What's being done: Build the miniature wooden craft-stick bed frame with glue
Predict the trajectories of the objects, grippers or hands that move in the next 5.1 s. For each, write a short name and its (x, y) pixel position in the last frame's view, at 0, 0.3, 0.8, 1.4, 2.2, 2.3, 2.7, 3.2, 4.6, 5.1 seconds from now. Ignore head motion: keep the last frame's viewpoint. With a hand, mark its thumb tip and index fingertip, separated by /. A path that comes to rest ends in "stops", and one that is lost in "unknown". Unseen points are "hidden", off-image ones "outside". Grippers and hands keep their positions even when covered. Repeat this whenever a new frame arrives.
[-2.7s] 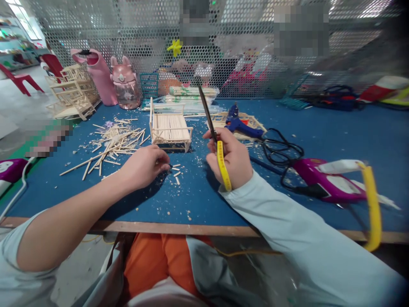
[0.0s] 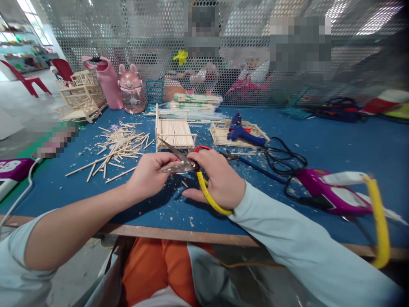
scissors with yellow and red handles: (197, 168) (196, 170) (206, 157) (210, 165) (197, 164) (198, 164) (198, 165) (199, 168) (198, 170) (198, 171)
short wooden stick piece: (177, 165) (177, 166) (187, 166) (190, 171) (180, 155) (180, 156) hidden hidden hidden (180, 166)
left hand: (178, 165)/(182, 172) (174, 165)/(184, 172) (188, 166)/(188, 165) (198, 169)/(191, 186) (182, 153)/(185, 165) (182, 156)/(187, 165) (181, 158)/(186, 167) (183, 161)/(188, 167) (184, 166)/(183, 176) (183, 166)/(184, 177)
right hand: (181, 194)/(184, 159) (180, 189)/(184, 162) (187, 167)/(190, 160) (192, 173)/(190, 162) (181, 188)/(185, 158) (181, 188)/(184, 158) (182, 191)/(184, 157) (184, 186)/(184, 161) (185, 205)/(184, 159) (183, 192)/(187, 165)

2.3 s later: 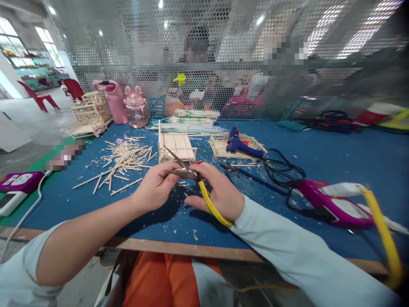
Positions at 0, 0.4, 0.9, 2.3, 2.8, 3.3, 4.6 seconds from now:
scissors with yellow and red handles: (199, 177) (199, 178) (200, 181) (199, 183) (199, 184) (216, 164) (198, 176)
short wooden stick piece: (182, 170) hidden hidden hidden (182, 179) (184, 177) (182, 173)
left hand: (183, 170)/(188, 178) (183, 172)/(188, 180) (185, 175)/(190, 180) (186, 180)/(185, 189) (185, 179)/(186, 189) (185, 177)/(186, 180) (183, 171)/(185, 171)
right hand: (184, 201)/(186, 171) (184, 204)/(186, 170) (186, 199)/(186, 174) (187, 218)/(185, 172) (186, 205)/(188, 178) (196, 174)/(202, 163) (185, 202)/(188, 170)

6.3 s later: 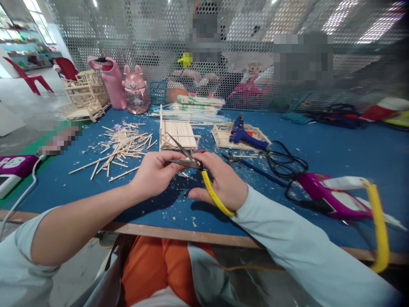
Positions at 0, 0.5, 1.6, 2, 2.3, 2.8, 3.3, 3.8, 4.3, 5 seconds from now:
scissors with yellow and red handles: (201, 167) (201, 167) (202, 168) (202, 169) (202, 169) (202, 170) (201, 169) (228, 148) (251, 179) (230, 168)
short wooden stick piece: hidden (184, 163) hidden hidden hidden hidden (185, 162) (182, 153) (177, 159) (185, 150)
left hand: (185, 164)/(195, 165) (185, 161)/(194, 162) (182, 165)/(191, 168) (185, 165)/(191, 169) (183, 166)/(191, 169) (182, 167)/(195, 169) (189, 162)/(192, 164) (182, 156)/(185, 156) (176, 161)/(177, 163) (187, 161)/(186, 169)
right hand: (188, 197)/(188, 159) (188, 185)/(189, 162) (187, 199)/(188, 159) (189, 204)/(188, 159) (189, 201)/(187, 160) (190, 194)/(187, 165) (188, 183)/(189, 166) (211, 152)/(215, 145) (238, 185)/(259, 187) (230, 169)/(227, 172)

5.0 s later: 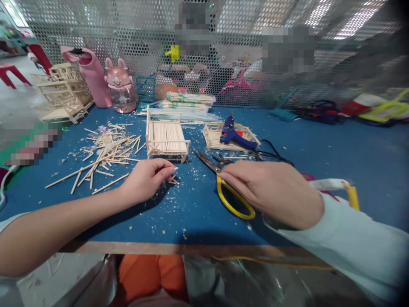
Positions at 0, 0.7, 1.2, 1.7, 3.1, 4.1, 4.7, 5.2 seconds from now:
scissors with yellow and red handles: (219, 174) (219, 172) (219, 171) (217, 176) (208, 187) stops
short wooden stick piece: (173, 157) (182, 147) (237, 199) (220, 201) (216, 202) (178, 142) (193, 101) hidden
left hand: (175, 168)/(174, 176) (156, 152)/(155, 143) (151, 162)/(150, 149) (157, 167)/(161, 158) (159, 168)/(162, 160) (167, 149)/(185, 117) outside/(268, 226) (257, 220)/(281, 214)
right hand: (219, 175)/(216, 177) (183, 148)/(180, 149) (240, 185)/(238, 194) (224, 190)/(224, 199) (221, 193)/(215, 195) (177, 149)/(175, 150) (202, 103)/(180, 99) unknown

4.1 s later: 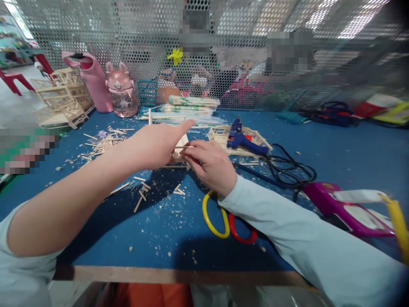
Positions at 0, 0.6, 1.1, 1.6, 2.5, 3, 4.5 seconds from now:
short wooden stick piece: (183, 148) (208, 100) hidden hidden (245, 89) (140, 183) (85, 225)
right hand: (182, 155)/(179, 156) (221, 102)/(191, 99) unknown

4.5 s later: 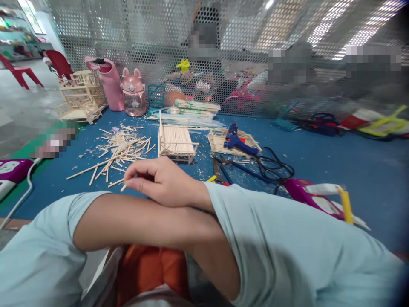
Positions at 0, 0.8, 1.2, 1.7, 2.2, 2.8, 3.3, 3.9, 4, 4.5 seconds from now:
miniature wooden bed frame with a tall post: (176, 142) (176, 142) (176, 142) (176, 142) (183, 142) stops
short wooden stick piece: (124, 188) (175, 159) (246, 248) (186, 147) (188, 149) (192, 151) hidden hidden hidden hidden
right hand: (128, 181)/(128, 187) (185, 154)/(174, 163) (228, 212)/(245, 217) (186, 149)/(185, 150) (191, 151)/(187, 151) (194, 154)/(189, 152) (230, 218)/(216, 192) (192, 159)/(190, 159) (191, 161)/(187, 159) (184, 155)/(183, 157)

